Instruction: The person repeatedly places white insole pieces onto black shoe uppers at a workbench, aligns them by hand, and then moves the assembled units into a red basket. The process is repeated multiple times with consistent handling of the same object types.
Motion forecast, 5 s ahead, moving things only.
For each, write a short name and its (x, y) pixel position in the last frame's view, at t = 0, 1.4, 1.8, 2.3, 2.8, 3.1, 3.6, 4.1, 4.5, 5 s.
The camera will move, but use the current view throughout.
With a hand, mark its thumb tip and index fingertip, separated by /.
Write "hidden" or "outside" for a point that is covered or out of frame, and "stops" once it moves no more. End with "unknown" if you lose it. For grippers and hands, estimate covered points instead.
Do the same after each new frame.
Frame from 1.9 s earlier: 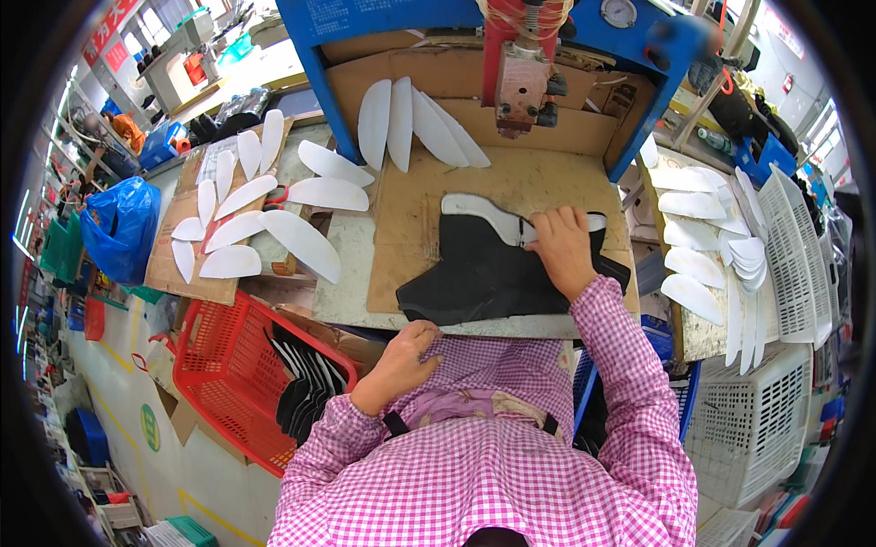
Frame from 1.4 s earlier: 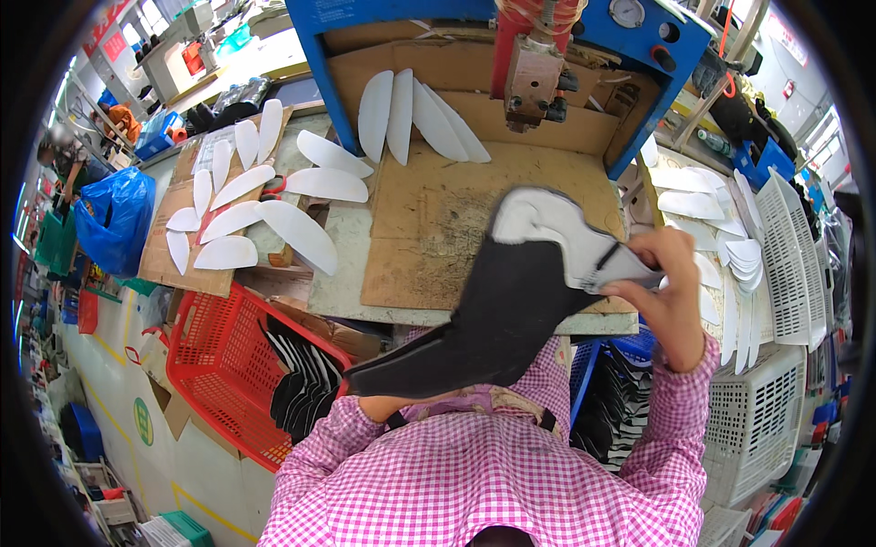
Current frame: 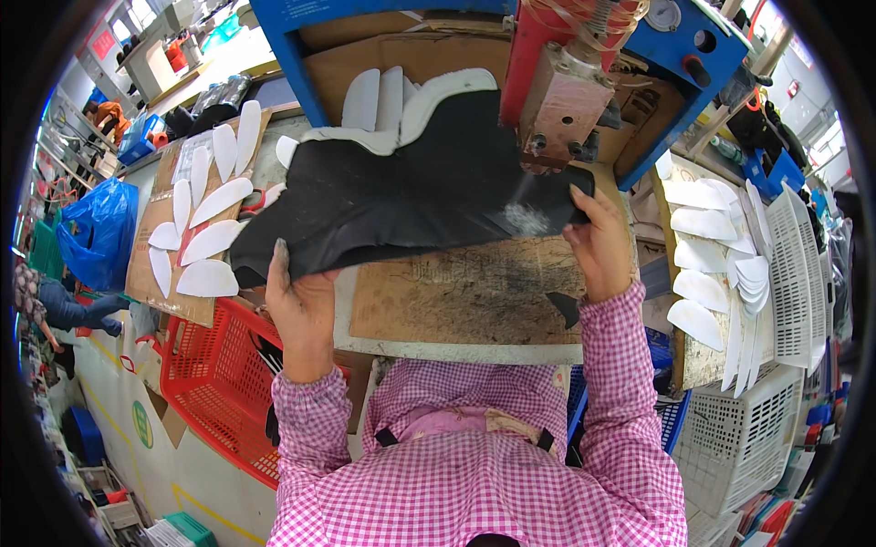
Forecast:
black shoe upper with white collar lining: (411, 189) (517, 220) (499, 215) (438, 180) (532, 218) (452, 311) stops
white half-oval insole piece: (462, 147) (462, 147) (462, 147) (462, 147) (462, 147) (462, 147) (455, 131) (459, 114) (592, 177) (456, 388)
left hand: (275, 245)/(295, 214) (410, 242)/(406, 211) (387, 229)/(391, 206) (294, 190)/(309, 174) (425, 231)/(426, 203) (354, 303)/(364, 296) (338, 349)/(353, 356) (356, 349)/(365, 341) (451, 296)/(440, 260) (447, 271)/(465, 253)
right hand: (574, 188)/(563, 181) (664, 256)/(659, 242) (657, 256)/(652, 239) (603, 224)/(595, 205) (672, 291)/(669, 265) (589, 281)/(584, 259) (494, 177)/(498, 170) (520, 142)/(526, 139) (610, 196)/(620, 192) (540, 413)/(548, 351)

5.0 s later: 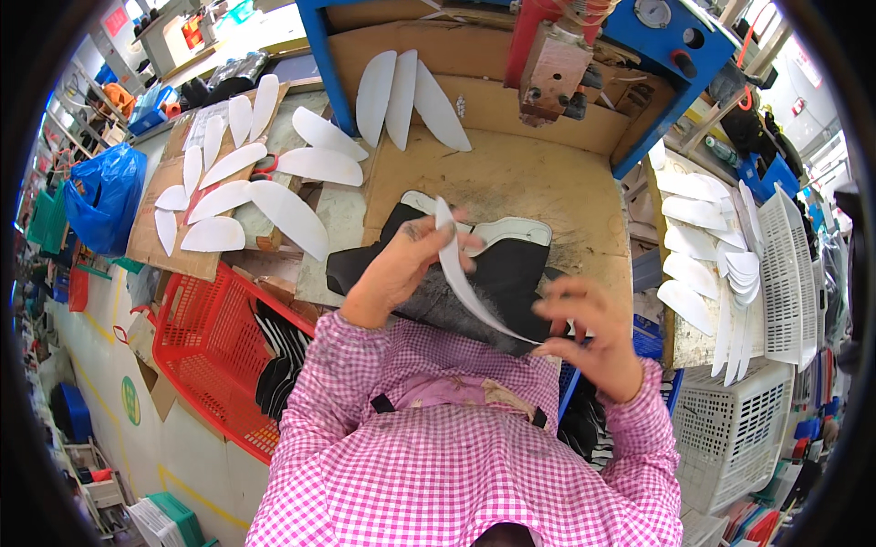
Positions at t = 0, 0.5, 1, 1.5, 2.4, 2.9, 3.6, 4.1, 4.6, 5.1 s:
black shoe upper with white collar lining: (458, 280) (458, 280) (458, 280) (445, 269) (432, 264) (432, 258) (428, 258) (411, 219) (410, 255) (419, 275)
white half-oval insole piece: (461, 284) (384, 332) (485, 305) (497, 320) (368, 303) (378, 291) (387, 285) (396, 257) (421, 291) (432, 298)
left hand: (450, 224)/(466, 215) (425, 282)/(482, 258) (393, 326)/(406, 326) (418, 299)/(418, 303) (405, 293)/(405, 305) (395, 313)/(407, 290) (422, 288)/(421, 274) (364, 248)/(361, 232) (388, 299)/(397, 286) (405, 308)/(407, 308)
right hand: (535, 363)/(543, 298) (505, 367)/(473, 235) (574, 304)/(571, 244) (548, 323)/(543, 277) (454, 322)/(420, 301) (464, 320)/(426, 300) (443, 315)/(406, 296) (534, 310)/(564, 200) (534, 265)/(537, 256) (545, 251)/(554, 228)

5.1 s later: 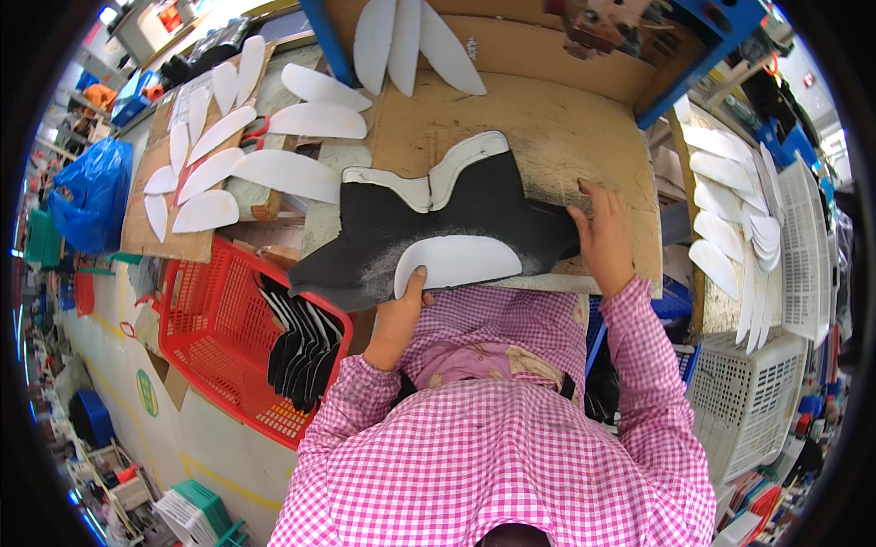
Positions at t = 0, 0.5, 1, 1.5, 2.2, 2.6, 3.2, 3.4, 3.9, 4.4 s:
black shoe upper with white collar lining: (435, 232) (433, 238) (443, 228) (496, 219) (407, 207) (440, 213) (408, 223) (382, 226) (363, 245) (293, 329)
white half-oval insole piece: (456, 260) (452, 264) (494, 254) (466, 250) (419, 244) (462, 255) (421, 266) (406, 266) (368, 299) (324, 338)
left hand: (421, 270)/(423, 269) (416, 280)/(420, 277) (432, 286)/(421, 237) (468, 279)/(465, 239) (351, 238)/(353, 237) (403, 285)/(398, 267) (368, 288)/(371, 268) (359, 290)/(357, 272) (402, 304)/(360, 262) (197, 387)/(233, 372)
right hand: (574, 204)/(585, 179) (452, 293)/(439, 253) (453, 309)/(447, 264) (468, 315)/(467, 295) (498, 353)/(502, 304) (488, 266)/(484, 237) (441, 275)/(438, 256) (446, 264)/(447, 253) (418, 285)/(380, 243) (367, 324)/(325, 297)

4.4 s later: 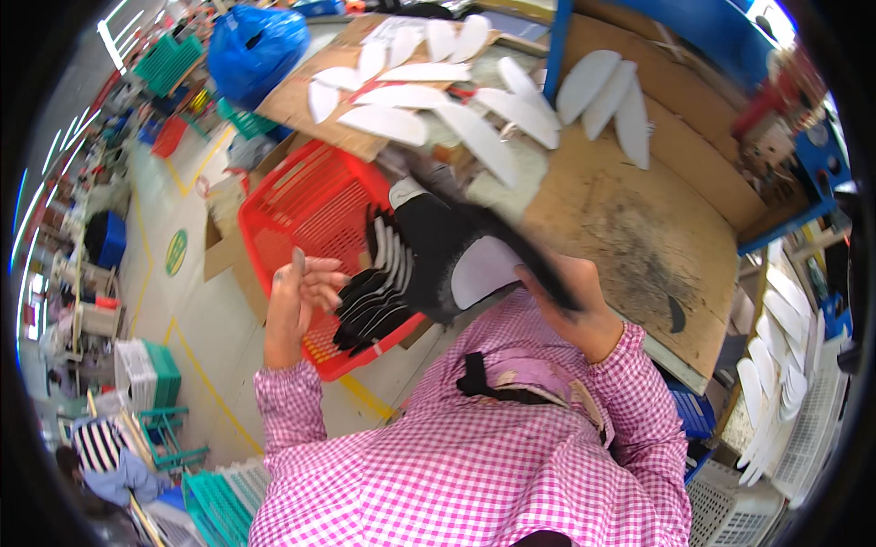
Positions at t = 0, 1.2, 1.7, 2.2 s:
left hand: (296, 249)/(334, 262) (339, 265)/(335, 245) (402, 325)/(405, 301) (374, 288)/(374, 276)
right hand: (522, 278)/(513, 235) (520, 329)/(504, 296) (566, 352)/(561, 320) unknown

